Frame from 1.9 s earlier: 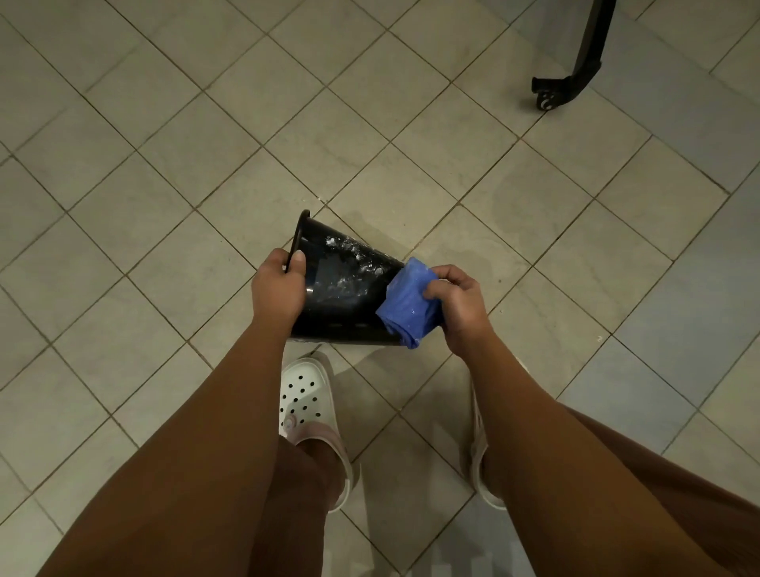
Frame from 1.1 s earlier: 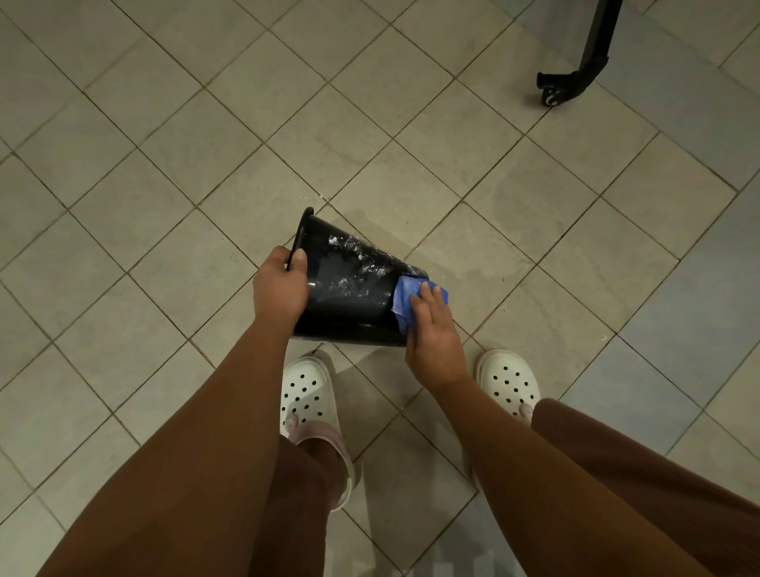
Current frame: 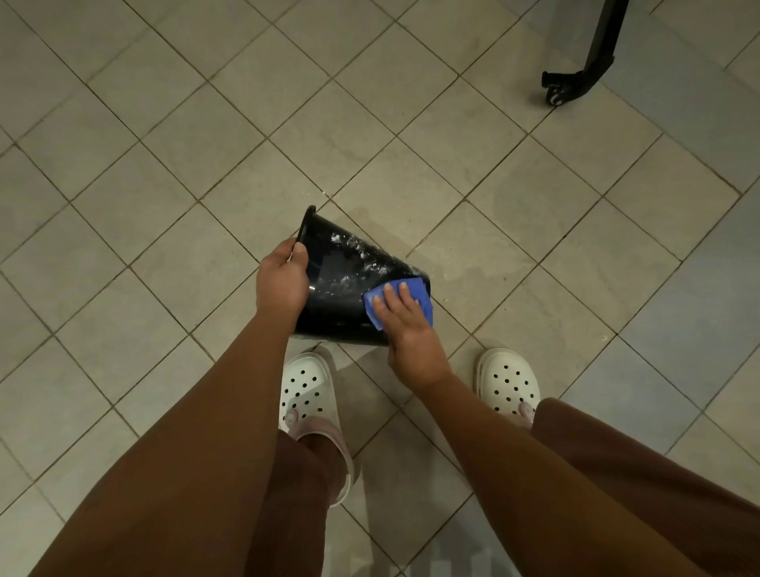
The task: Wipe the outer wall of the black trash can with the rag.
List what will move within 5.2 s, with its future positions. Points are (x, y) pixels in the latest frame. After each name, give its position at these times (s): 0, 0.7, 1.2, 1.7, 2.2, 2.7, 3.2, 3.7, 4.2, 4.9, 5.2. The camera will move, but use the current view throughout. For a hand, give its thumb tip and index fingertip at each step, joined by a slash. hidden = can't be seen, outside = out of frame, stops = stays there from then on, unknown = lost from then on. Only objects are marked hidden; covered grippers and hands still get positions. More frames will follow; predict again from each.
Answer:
black trash can: (359, 287) (359, 280) (365, 277) (370, 285) (374, 286) (378, 290) (386, 295) (380, 296) (376, 294) (377, 297) (383, 298)
blue rag: (399, 303) (401, 285) (403, 284) (405, 280) (414, 281) (399, 286) (388, 283) (393, 289) (378, 291) (366, 298) (381, 285)
left hand: (295, 245)/(310, 243) (300, 243)/(316, 249) (307, 242)/(322, 251) (313, 244)/(328, 257) (316, 246)/(332, 256) (320, 247)/(335, 258) (332, 255)/(350, 260) (325, 255)/(343, 256) (319, 255)/(340, 270) (322, 257)/(341, 266) (331, 260)/(349, 267)
right hand: (393, 338)/(380, 296) (391, 308)/(391, 269) (393, 309)/(394, 270) (398, 296)/(400, 256) (401, 300)/(405, 259) (388, 315)/(388, 273) (377, 316)/(373, 274) (383, 322)/(376, 279) (372, 325)/(358, 294) (357, 335)/(337, 308) (369, 323)/(361, 282)

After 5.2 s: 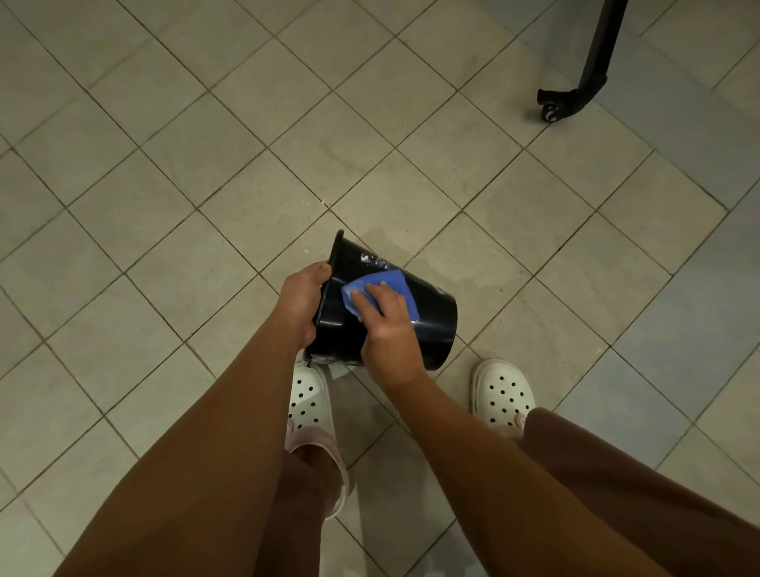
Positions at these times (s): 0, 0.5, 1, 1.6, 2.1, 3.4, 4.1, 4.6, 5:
blue rag: (380, 296) (376, 299) (374, 297) (387, 286) (377, 295) (364, 295) (380, 286) (386, 294) (397, 298)
left hand: (331, 270)/(349, 278) (322, 271)/(338, 276) (325, 275)/(344, 278) (324, 276)/(343, 277) (312, 261)/(341, 279) (315, 259)/(339, 269) (322, 263)/(343, 270) (317, 262)/(339, 272) (311, 259)/(333, 267)
right hand: (368, 333)/(360, 293) (365, 336)/(355, 297) (358, 329)/(352, 286) (370, 305)/(371, 265) (366, 336)/(353, 296) (346, 329)/(333, 289) (366, 306)/(362, 264) (367, 318)/(364, 277) (379, 329)/(377, 285)

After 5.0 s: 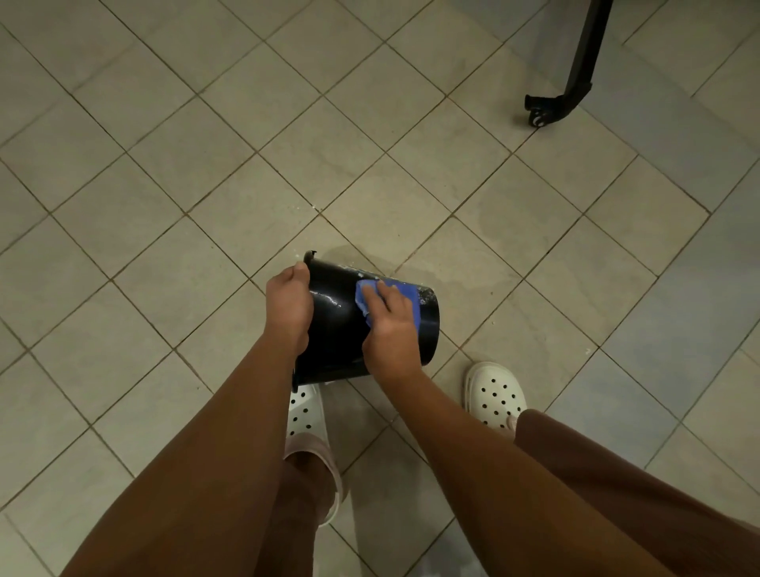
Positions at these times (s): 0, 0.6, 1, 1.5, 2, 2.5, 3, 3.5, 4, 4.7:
black trash can: (365, 322) (360, 320) (360, 318) (354, 312) stops
blue rag: (388, 303) (394, 307) (409, 307) (403, 310) (403, 309) (398, 304) (410, 296) (412, 292) (408, 288) (416, 334)
left hand: (301, 265)/(324, 273) (297, 264)/(318, 273) (296, 264)/(317, 273) (290, 261)/(310, 268) (287, 258)/(308, 267) (288, 259)/(309, 268) (290, 259)/(310, 270) (289, 259)/(309, 273) (287, 260)/(306, 273) (287, 249)/(301, 275)
right hand: (370, 334)/(368, 290) (379, 332)/(376, 291) (395, 322)/(396, 282) (385, 333)/(386, 297) (388, 333)/(387, 293) (384, 328)/(382, 287) (397, 319)/(392, 277) (394, 312)/(399, 273) (410, 307)/(412, 272) (410, 364)/(411, 324)

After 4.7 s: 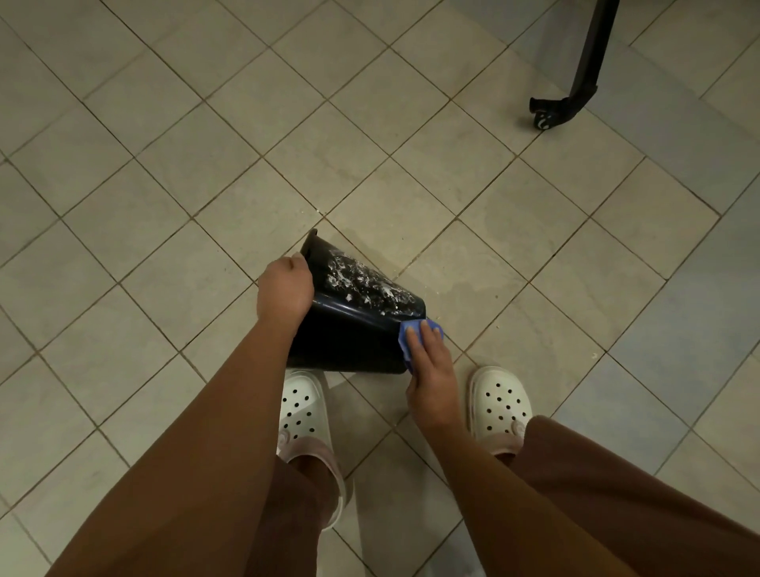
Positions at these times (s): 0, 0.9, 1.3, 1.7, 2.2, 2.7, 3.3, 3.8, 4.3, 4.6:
blue rag: (419, 338) (413, 326) (422, 334) (413, 317) (409, 319) (406, 322) (408, 313) (407, 315) (413, 317) (396, 317)
right hand: (414, 368)/(414, 328) (405, 364)/(403, 321) (418, 371)/(417, 330) (416, 344)/(418, 305) (412, 347)/(410, 308) (407, 359)/(404, 320) (407, 350)/(398, 308) (405, 349)/(397, 307) (407, 347)/(404, 306) (386, 352)/(379, 307)

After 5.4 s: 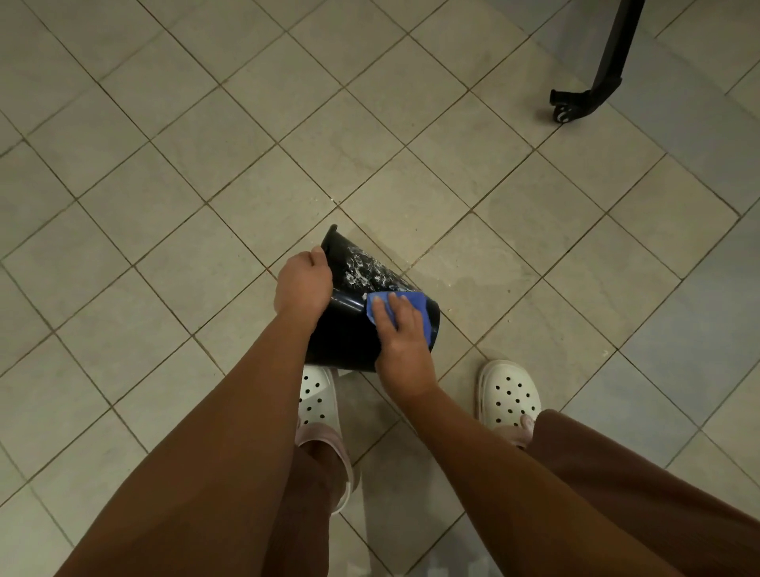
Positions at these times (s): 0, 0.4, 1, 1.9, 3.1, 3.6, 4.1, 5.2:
black trash can: (369, 309) (371, 309) (373, 306) (374, 307) (374, 306) (375, 306) (365, 316) (389, 294)
blue rag: (399, 314) (404, 316) (389, 296) (389, 295) (390, 310) (397, 312) (424, 310) (415, 308)
left hand: (312, 244)/(323, 275) (313, 244)/(324, 274) (311, 247)/(325, 273) (311, 249)/(325, 275) (312, 246)/(326, 273) (312, 245)/(327, 273) (323, 244)/(338, 268) (327, 254)/(345, 266)
right hand: (385, 354)/(382, 302) (385, 357)/(385, 308) (384, 331)/(376, 283) (381, 328)/(374, 283) (377, 348)/(368, 298) (383, 350)/(376, 301) (412, 343)/(412, 300) (402, 343)/(398, 296)

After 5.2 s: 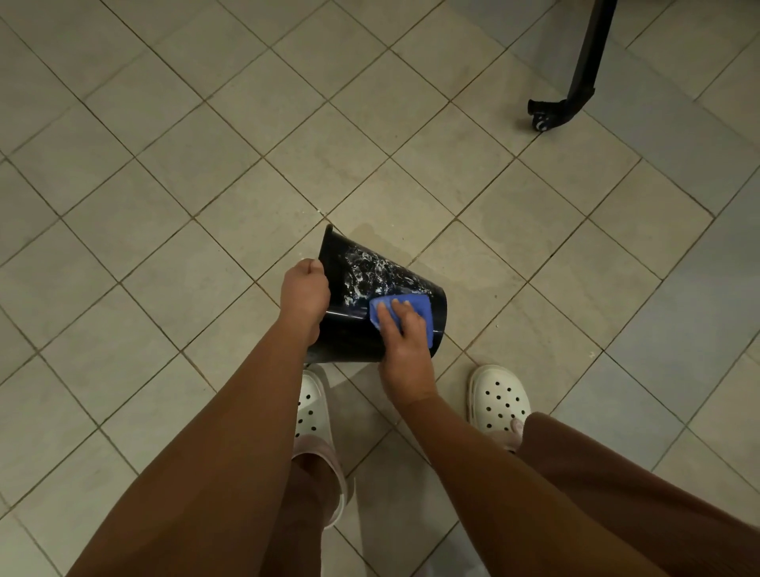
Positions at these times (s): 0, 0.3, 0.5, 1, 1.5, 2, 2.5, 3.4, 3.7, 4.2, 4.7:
blue rag: (401, 316) (374, 311) (397, 315) (390, 317) (382, 319) (360, 317) (364, 305) (369, 304) (396, 307) (379, 301) (384, 297)
right hand: (390, 352)/(384, 306) (366, 349)/(351, 304) (385, 351)/(380, 303) (369, 351)/(368, 303) (362, 361)/(359, 310) (345, 365)/(338, 314) (347, 334)/(343, 285) (346, 321)/(346, 275) (364, 320)/(376, 274) (353, 311)/(356, 271) (361, 313)/(366, 266)

